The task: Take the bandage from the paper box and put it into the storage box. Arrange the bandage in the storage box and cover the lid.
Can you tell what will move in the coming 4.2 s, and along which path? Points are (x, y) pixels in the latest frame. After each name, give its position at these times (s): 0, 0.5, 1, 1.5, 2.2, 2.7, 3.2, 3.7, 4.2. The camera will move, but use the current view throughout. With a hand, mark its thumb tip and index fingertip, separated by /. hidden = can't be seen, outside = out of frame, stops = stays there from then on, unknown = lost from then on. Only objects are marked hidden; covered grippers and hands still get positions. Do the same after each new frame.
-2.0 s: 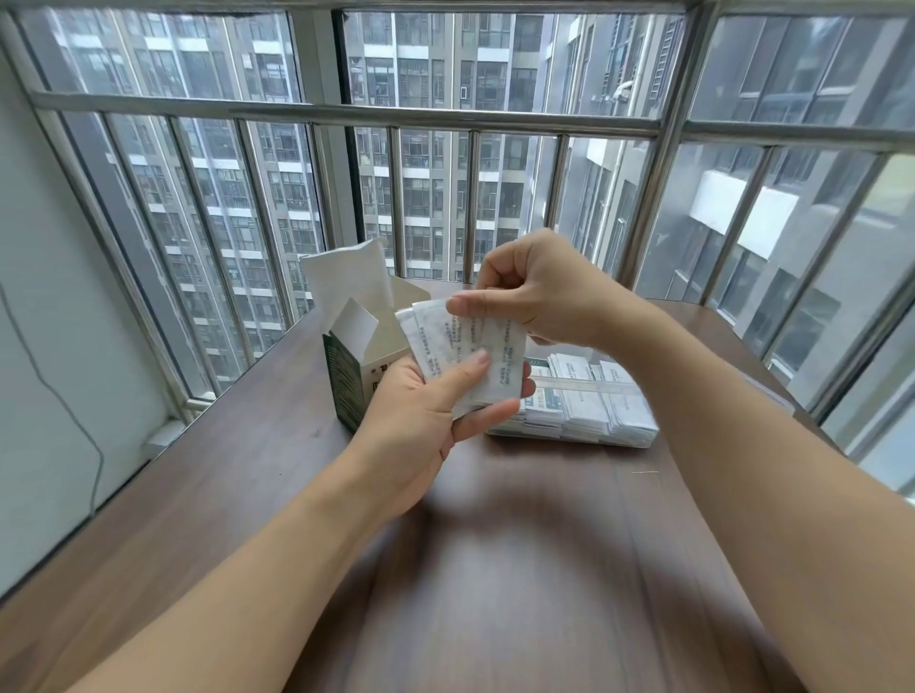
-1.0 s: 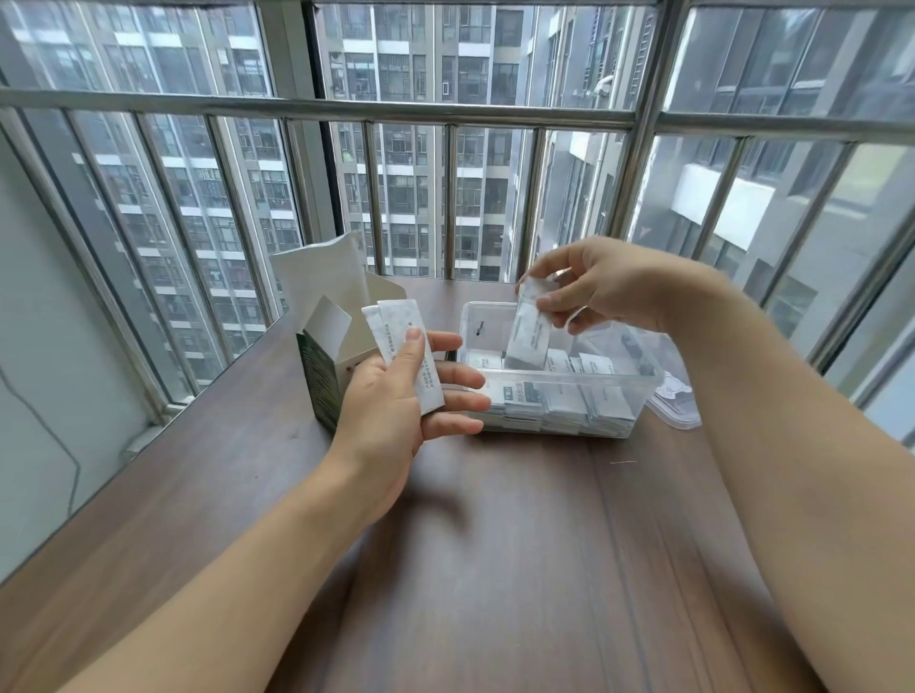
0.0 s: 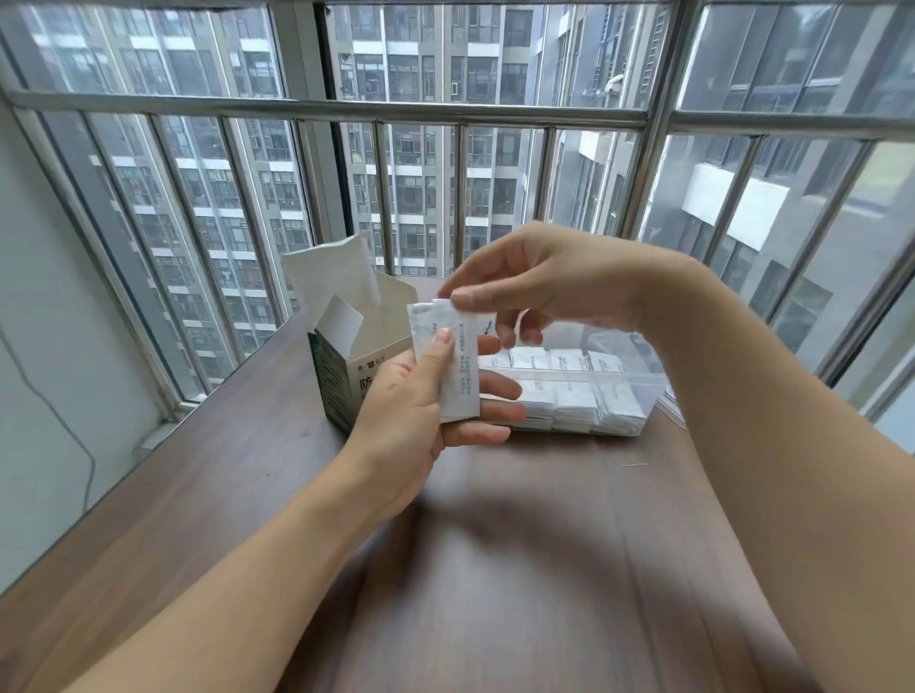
clear plastic lid with sticker: (668, 404) hidden hidden hidden (701, 381) (553, 313) (563, 336) (558, 335) (672, 233)
white wrapped bandages: (448, 357) (462, 316) (497, 344) (497, 364) hidden hidden hidden hidden hidden
left hand: (449, 324)/(496, 346) (496, 349)/(496, 360) (469, 371)/(471, 343) (482, 370)/(477, 331) (491, 387)/(495, 344) (480, 353)/(480, 349) (495, 367)/(473, 329) (495, 373)/(479, 334) (486, 380)/(494, 335)
right hand: (464, 304)/(450, 309) (480, 297)/(471, 296) (503, 339)/(501, 329) (495, 308)/(489, 296) (639, 386)/(679, 358) (553, 358)/(511, 269) (581, 376)/(514, 307) (573, 380)/(519, 296) (691, 220)/(686, 240)

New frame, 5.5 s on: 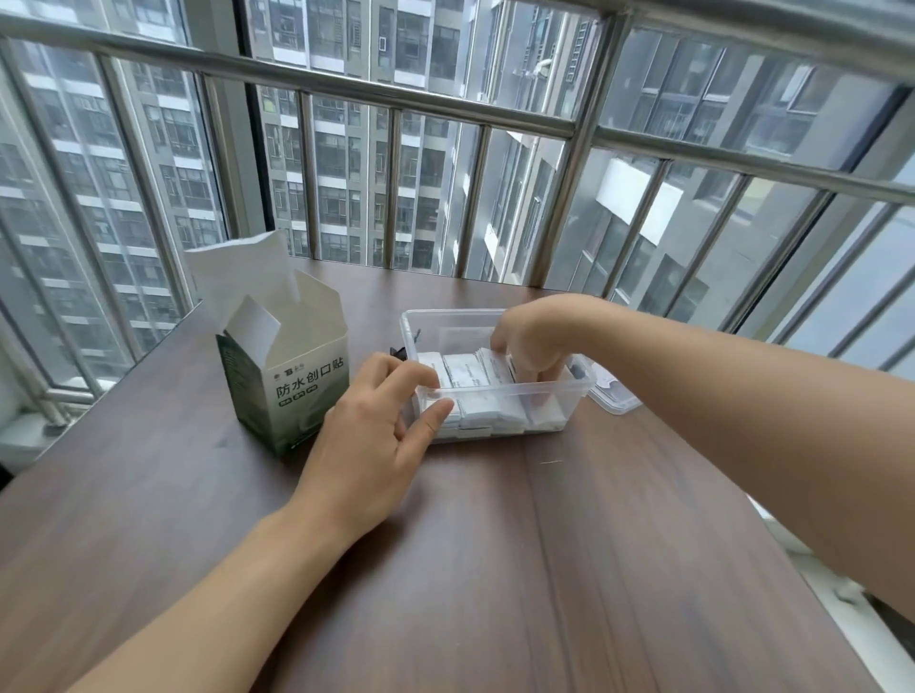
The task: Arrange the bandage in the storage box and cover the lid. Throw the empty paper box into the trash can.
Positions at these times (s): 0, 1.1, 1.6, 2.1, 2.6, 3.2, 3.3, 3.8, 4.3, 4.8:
clear plastic lid with sticker: (609, 387) (609, 387) (609, 387) (609, 387) (604, 362) (514, 315) (505, 339) (504, 348) (501, 347) (499, 342)
left hand: (446, 402)/(439, 394) (451, 400)/(443, 397) (449, 400)/(440, 396) (449, 399)/(440, 397) (430, 378)/(415, 336) (415, 373)/(418, 339) (409, 365)/(409, 332) (425, 368)/(430, 331) (434, 345)/(417, 364) (411, 329)/(417, 361)
right hand: (527, 375)/(515, 366) (496, 369)/(526, 358) (501, 373)/(525, 361) (537, 336)/(529, 348) (573, 406)/(622, 385) (566, 374)/(552, 291) (562, 387)/(539, 303) (548, 348)/(526, 310) (546, 334)/(566, 366) (580, 343)/(589, 364)

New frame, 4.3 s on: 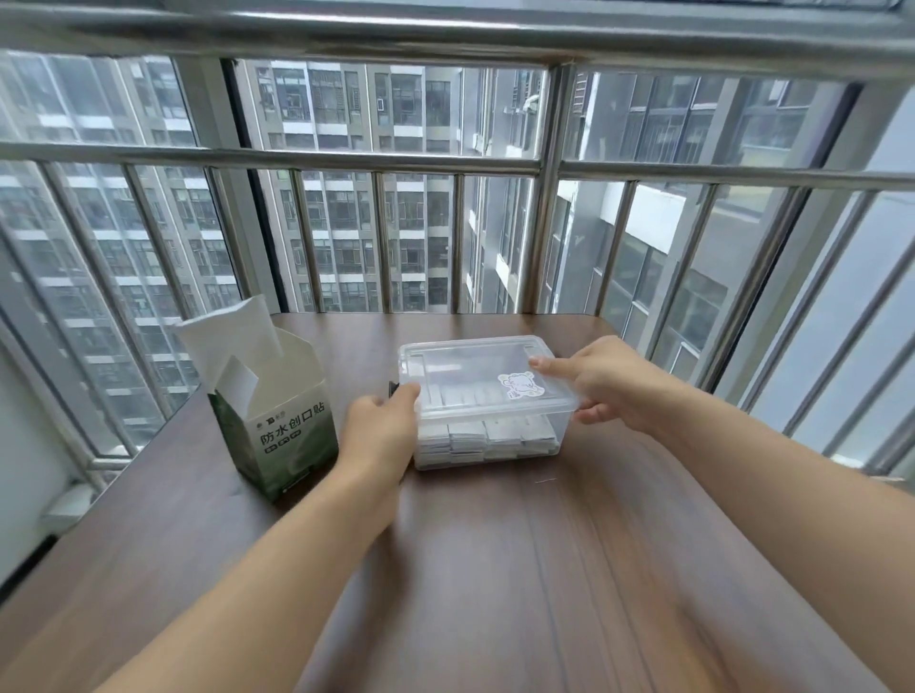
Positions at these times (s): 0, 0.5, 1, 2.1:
green and white paper box: (273, 419) (273, 419) (283, 416) outside
clear plastic lid with sticker: (483, 376) (481, 372) (448, 379) hidden
left hand: (419, 381)/(411, 400) (400, 368)/(407, 397) (283, 335)/(209, 306) outside
right hand: (526, 359)/(550, 387) (560, 364)/(568, 383) (433, 311)/(436, 314) outside

